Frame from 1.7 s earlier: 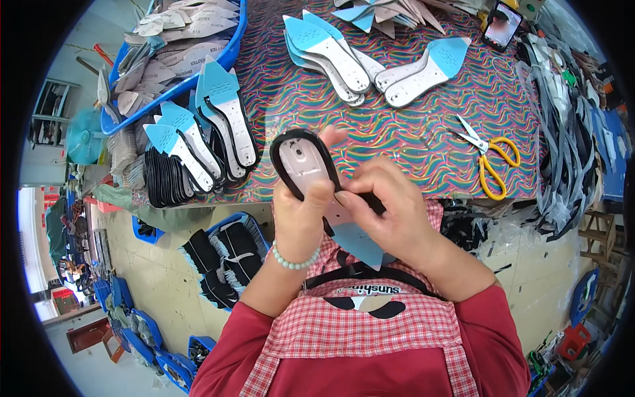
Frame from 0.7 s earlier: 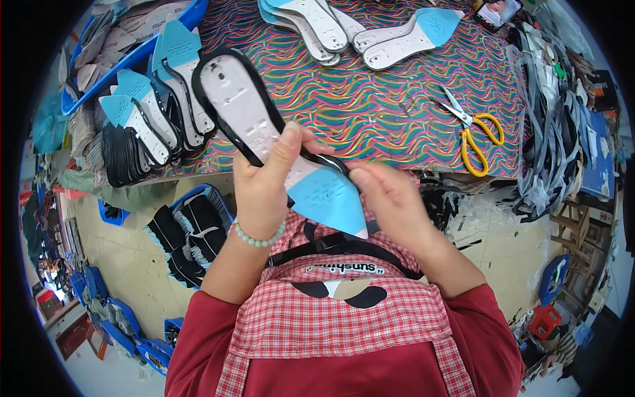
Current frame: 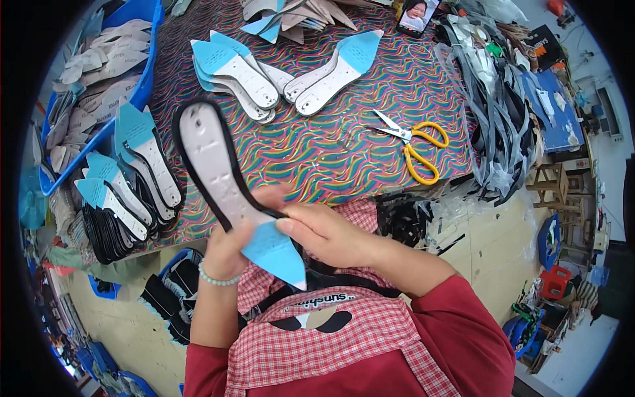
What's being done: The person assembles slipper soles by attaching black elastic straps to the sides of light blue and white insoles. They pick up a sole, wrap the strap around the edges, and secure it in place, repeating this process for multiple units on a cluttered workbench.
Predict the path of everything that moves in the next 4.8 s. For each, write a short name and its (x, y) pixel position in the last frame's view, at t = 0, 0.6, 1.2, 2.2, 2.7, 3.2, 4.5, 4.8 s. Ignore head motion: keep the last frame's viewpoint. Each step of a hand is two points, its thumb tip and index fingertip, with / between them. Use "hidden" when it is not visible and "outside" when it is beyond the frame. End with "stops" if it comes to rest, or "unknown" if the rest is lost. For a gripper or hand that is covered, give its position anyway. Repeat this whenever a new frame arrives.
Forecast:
blue and white insole with black edging: (238, 198) (246, 187) (240, 193) (258, 230) (152, 135) stops
yellow-handled scissors: (412, 140) (411, 149) (339, 224) (411, 134) stops
short black strap piece: (294, 196) (296, 180) (281, 180) (331, 177) (328, 175) hidden hidden hidden
long black strap: hidden hidden hidden hidden hidden hidden (186, 299) (197, 278)
left hand: (259, 218)/(276, 196) (257, 186)/(273, 173) (234, 188)/(257, 176) (172, 215)/(207, 154) (157, 220)/(164, 207) (228, 294)/(236, 303) (138, 303)/(130, 282) (209, 305)/(186, 276)
right hand: (282, 227)/(281, 225) (414, 164)/(423, 132) (329, 259)/(321, 197) (302, 217)/(304, 219) (332, 179)/(337, 152) (438, 219)/(438, 209) (220, 302)/(214, 296) (177, 259)/(175, 258)

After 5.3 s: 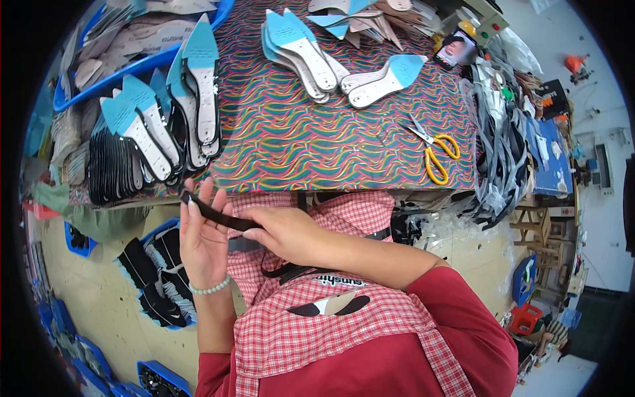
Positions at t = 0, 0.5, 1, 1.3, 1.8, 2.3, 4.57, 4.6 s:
long black strap: (220, 216) (262, 188) (285, 183) (286, 180) (233, 202) (394, 280) (314, 345) (271, 308)
left hand: (189, 207)/(197, 182) (265, 226)/(256, 190) (275, 221)/(271, 182) (277, 221)/(271, 180) (180, 195)/(186, 178) (138, 310)/(141, 310) unknown
right hand: (245, 235)/(246, 225) (262, 209)/(268, 199) (281, 204)/(277, 197) (284, 200)/(280, 194) (331, 234)/(338, 222) (561, 267)/(561, 259) (392, 377)/(363, 359) (377, 346)/(356, 336)

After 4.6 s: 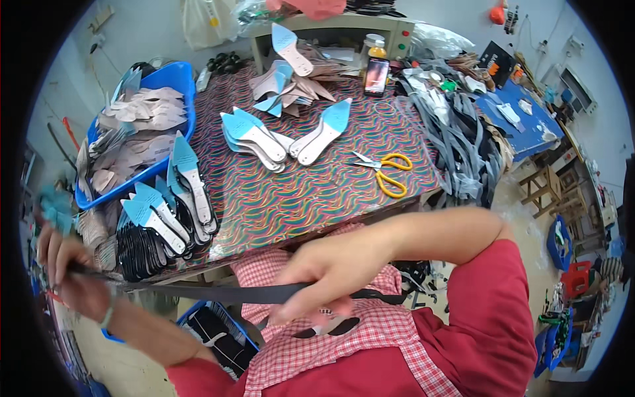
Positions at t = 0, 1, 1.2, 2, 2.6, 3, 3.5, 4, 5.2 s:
long black strap: (223, 294) (364, 212) (381, 220) (300, 246) (326, 210) (328, 189) (324, 223) (332, 219) (318, 236)
blue and white insole: hidden hidden hidden hidden hidden hidden (294, 183) (308, 162) (295, 164)
stack of blue and white insoles: (254, 139) (254, 139) (254, 139) (251, 149) (243, 169) stops
stack of blue and white insoles: (322, 133) (322, 133) (322, 133) (269, 144) (288, 167) (294, 154) (284, 165) (295, 142) (269, 144)
left hand: (44, 246)/(38, 221) (330, 247)/(333, 235) (335, 183)/(327, 156) (259, 164)/(260, 155) (280, 200)/(275, 184) (303, 147)/(295, 125) (267, 132)/(274, 137) (293, 140)/(296, 138) (283, 148)/(297, 142)
right hand: (286, 311)/(292, 318) (396, 170)/(385, 171) (395, 179)/(385, 183) (289, 196)/(284, 193) (337, 163)/(327, 164) (319, 134)/(311, 130) (328, 194)/(325, 181) (320, 180)/(309, 166) (304, 192)/(287, 182)

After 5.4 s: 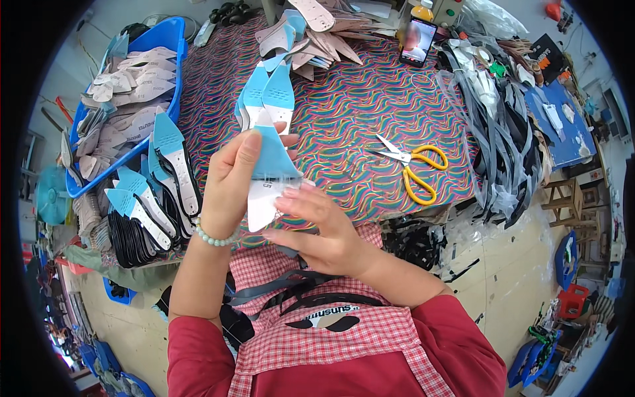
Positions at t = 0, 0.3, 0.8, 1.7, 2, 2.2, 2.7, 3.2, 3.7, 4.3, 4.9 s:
long black strap: (303, 278) (305, 287) (332, 260) (297, 230) (291, 223) (282, 253) (272, 248) (289, 239) (275, 232) (295, 233) (372, 229)
blue and white insole: (268, 203) (297, 237) (250, 224) (253, 217) (256, 217) (256, 215) (215, 225) (239, 189) (207, 197) (217, 213) (248, 231)
blue and white insole: (270, 154) (263, 127) (254, 128) stops
left hand: (256, 137)/(284, 133) (241, 84)/(251, 93) (278, 206)/(286, 184) (263, 214)/(263, 202) (267, 218)/(264, 204) (267, 214)/(271, 194) (203, 209)/(233, 185) (269, 202)/(272, 181) (234, 186)/(261, 201) (193, 194)/(211, 199) (236, 305)/(240, 300)
right hand: (296, 232)/(274, 226) (312, 248)/(298, 236) (316, 197)/(298, 188) (291, 210)/(290, 203) (286, 212)/(290, 204) (283, 219)/(283, 209) (277, 240)/(276, 238) (290, 216)/(296, 211) (290, 212)/(282, 186) (283, 242)/(284, 218) (561, 85)/(557, 94)

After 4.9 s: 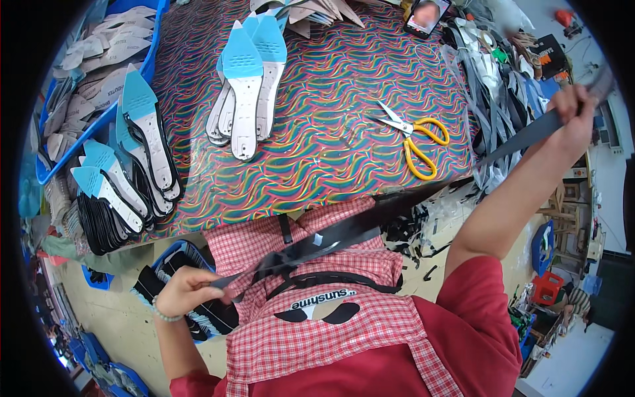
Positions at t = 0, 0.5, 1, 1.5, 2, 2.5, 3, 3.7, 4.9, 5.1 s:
yellow-handled scissors: (413, 134) (413, 134) (413, 134) (413, 134) (413, 134) (413, 134) (413, 134) (417, 150) (360, 182) (363, 228)
long black strap: (397, 206) (291, 195) (292, 183) (308, 210) (294, 201) (286, 211) (278, 221) (323, 156) (271, 145) (315, 144)
blue and white insole: (236, 203) (271, 222) (258, 212) (251, 200) (255, 196) (238, 191) (212, 180) (226, 137) (237, 170) (270, 159)
left hand: (220, 292)/(225, 285) (270, 241)/(260, 214) (262, 211)/(273, 185) (232, 171)/(260, 163) (264, 183)/(280, 178) (274, 198)/(281, 193) (241, 211)/(258, 189) (230, 120)/(260, 106) (235, 160)/(261, 148) (269, 140)/(297, 131)
right hand: (582, 90)/(577, 97) (303, 219)/(301, 193) (305, 195)/(305, 176) (284, 214)/(291, 201) (303, 195)/(297, 192) (284, 216)/(285, 214) (261, 241)/(261, 192) (423, 169)/(428, 142) (333, 212)/(337, 151) (349, 257)/(347, 197)

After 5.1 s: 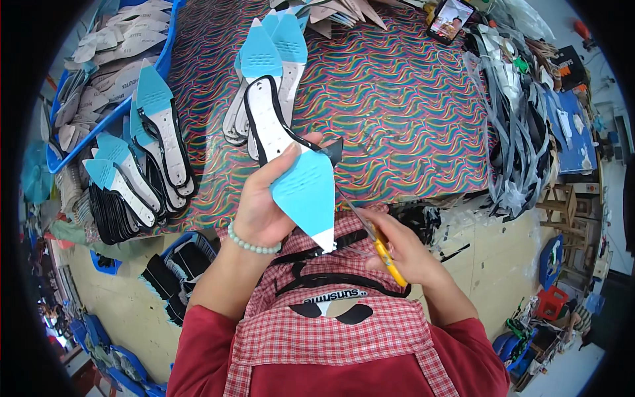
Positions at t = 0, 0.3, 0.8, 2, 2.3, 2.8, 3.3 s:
yellow-handled scissors: (376, 240) (356, 218) (412, 162) (436, 157) stops
long black strap: (333, 152) (308, 162) (305, 127) (300, 198) (248, 201) (334, 195) (199, 283)
long black strap: (313, 252) (313, 252) (313, 252) (313, 252) (313, 252) (313, 252) (338, 266)
blue and white insole: (288, 164) (269, 170) (263, 159) (159, 121) stops
left hand: (287, 147)/(316, 138) (275, 154)/(299, 140) (277, 160)/(297, 154) (200, 195)/(189, 161) (240, 133)/(293, 118) (78, 166)/(77, 145) (102, 222)/(116, 217)
right hand: (359, 266)/(363, 207) (336, 245)/(341, 185) (411, 178)/(423, 148) (318, 128)/(308, 120) (293, 154)/(273, 128) (478, 191)/(470, 188) (370, 276)/(363, 239)

